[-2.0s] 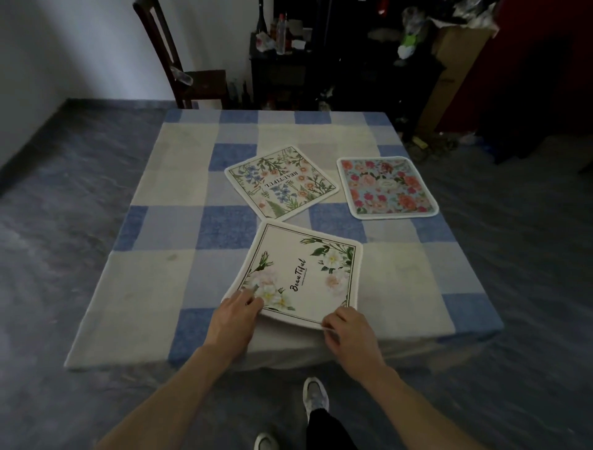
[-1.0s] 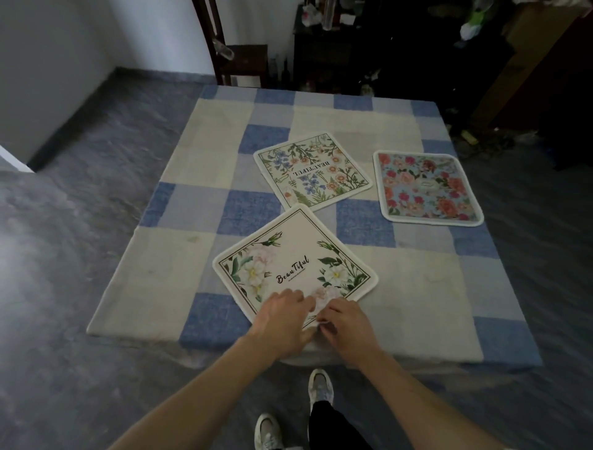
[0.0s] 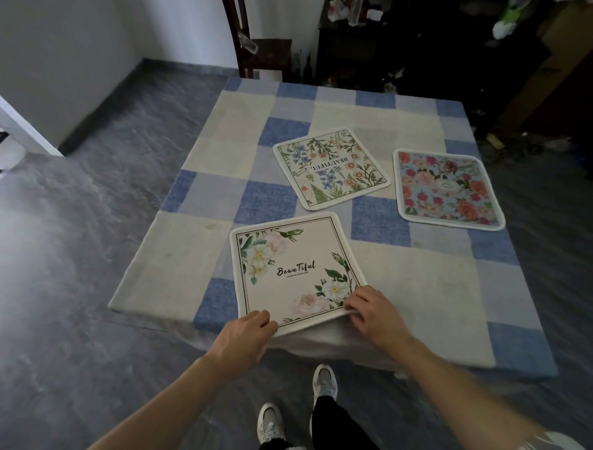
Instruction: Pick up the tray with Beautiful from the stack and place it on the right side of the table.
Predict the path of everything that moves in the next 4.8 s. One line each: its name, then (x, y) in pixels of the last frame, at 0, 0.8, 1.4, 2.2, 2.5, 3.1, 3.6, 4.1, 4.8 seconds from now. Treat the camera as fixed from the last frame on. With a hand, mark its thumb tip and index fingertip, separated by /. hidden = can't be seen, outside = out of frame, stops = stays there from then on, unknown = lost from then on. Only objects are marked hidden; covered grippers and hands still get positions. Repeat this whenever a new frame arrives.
cream tray with roses and cursive Beautiful: (296, 270) (336, 266) (333, 269) (336, 271) (333, 272) (337, 270) (339, 269) (334, 268) (332, 271)
left hand: (264, 349)/(267, 340) (288, 308)/(288, 304) (282, 321)/(283, 306) (293, 333)/(284, 298) (281, 328)/(275, 291) (294, 297)/(280, 283) (290, 244)/(280, 240) (298, 223)/(294, 215) (288, 214)/(291, 213)
right hand: (353, 316)/(348, 310) (377, 326)/(375, 319) (373, 343)/(375, 320) (367, 339)/(389, 303) (357, 343)/(382, 311) (363, 319)/(391, 290) (383, 264)/(389, 246) (374, 234)/(377, 221) (389, 230)/(380, 229)

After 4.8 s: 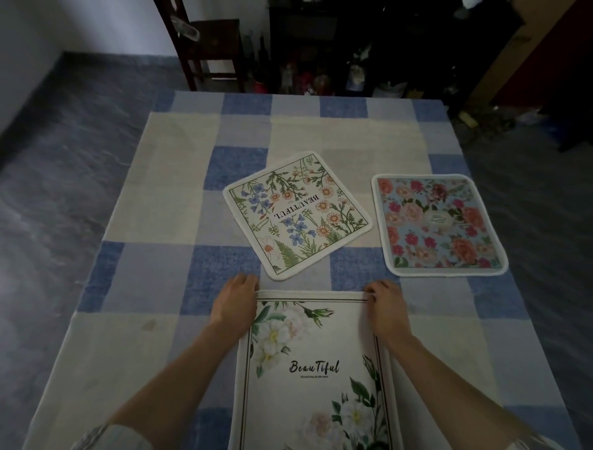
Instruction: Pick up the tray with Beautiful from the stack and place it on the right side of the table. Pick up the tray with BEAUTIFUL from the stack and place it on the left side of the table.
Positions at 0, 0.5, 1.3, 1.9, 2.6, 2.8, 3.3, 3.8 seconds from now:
left hand: (250, 292)/(255, 290) (241, 290)/(244, 293) (263, 323)/(262, 301) (248, 336)/(236, 308) (74, 444)/(64, 398) outside outside outside
right hand: (378, 299)/(368, 298) (371, 301)/(359, 298) (336, 330)/(348, 304) (342, 334)/(352, 300) outside/(231, 396) outside/(158, 436) outside/(20, 388) outside

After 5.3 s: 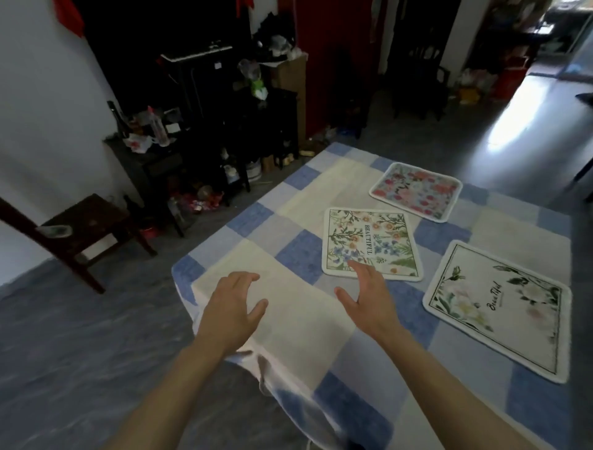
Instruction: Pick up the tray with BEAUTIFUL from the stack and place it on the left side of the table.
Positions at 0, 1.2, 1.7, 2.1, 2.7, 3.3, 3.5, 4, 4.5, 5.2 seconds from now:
wildflower tray with uppercase BEAUTIFUL: (370, 240) (370, 240) (370, 240) (368, 245) (369, 237) (370, 236) (372, 238) (367, 243) (353, 253) (337, 289)
left hand: (266, 297)/(257, 275) (327, 242)/(333, 230) (331, 266)/(340, 253) (325, 269)/(336, 258) (333, 251)/(337, 248) (339, 251)/(347, 237) (326, 232)/(335, 224) (323, 227)/(325, 222) (308, 241)/(308, 239) (281, 292)/(286, 288)
right hand: (338, 287)/(353, 261) (368, 251)/(385, 240) (362, 264)/(377, 254) (352, 273)/(365, 266) (342, 262)/(356, 251) (360, 246)/(360, 247) (368, 246)/(368, 246) (373, 264)/(375, 260) (366, 278)/(366, 273) (352, 338)/(352, 334)

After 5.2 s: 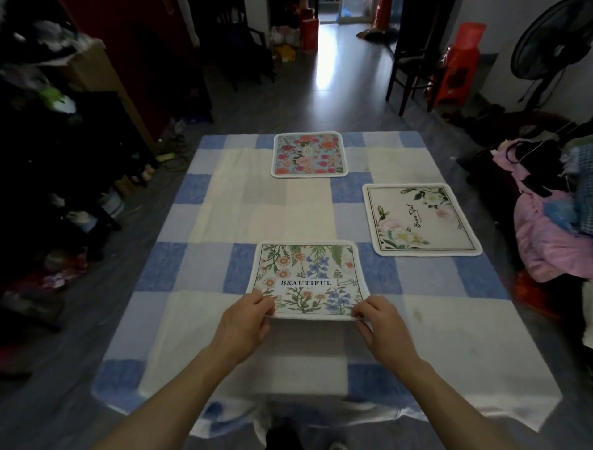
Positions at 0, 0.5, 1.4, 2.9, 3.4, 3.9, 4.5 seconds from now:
wildflower tray with uppercase BEAUTIFUL: (307, 282) (311, 301) (309, 306) (307, 311) stops
left hand: (264, 324)/(267, 317) (270, 361)/(273, 354) (267, 369)/(259, 328) (259, 356)/(255, 333) (265, 370)/(262, 346) (265, 364)/(257, 338) (260, 319)/(250, 301)
right hand: (356, 321)/(355, 318) (360, 352)/(361, 351) (355, 372)/(363, 331) (340, 376)/(362, 338) (349, 375)/(369, 337) (348, 374)/(367, 340) (359, 313)/(366, 294)

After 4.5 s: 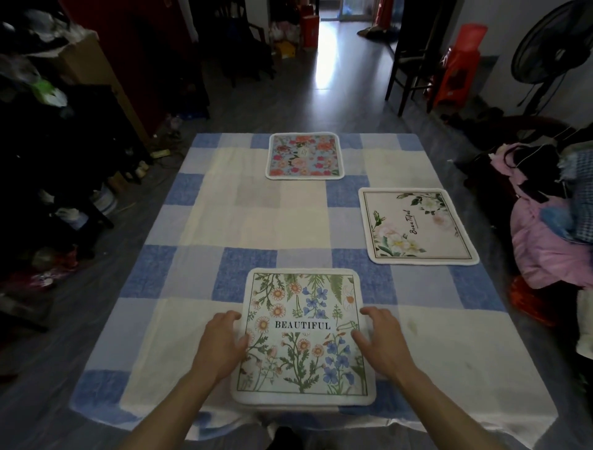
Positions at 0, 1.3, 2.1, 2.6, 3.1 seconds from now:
left hand: (250, 334)/(239, 315) (256, 272)/(259, 270) (262, 276)/(264, 270) (267, 278)/(261, 270) (267, 282)/(262, 270)
right hand: (353, 329)/(361, 309) (355, 274)/(352, 278) (362, 272)/(357, 275) (359, 280)/(356, 272) (357, 286)/(359, 270)

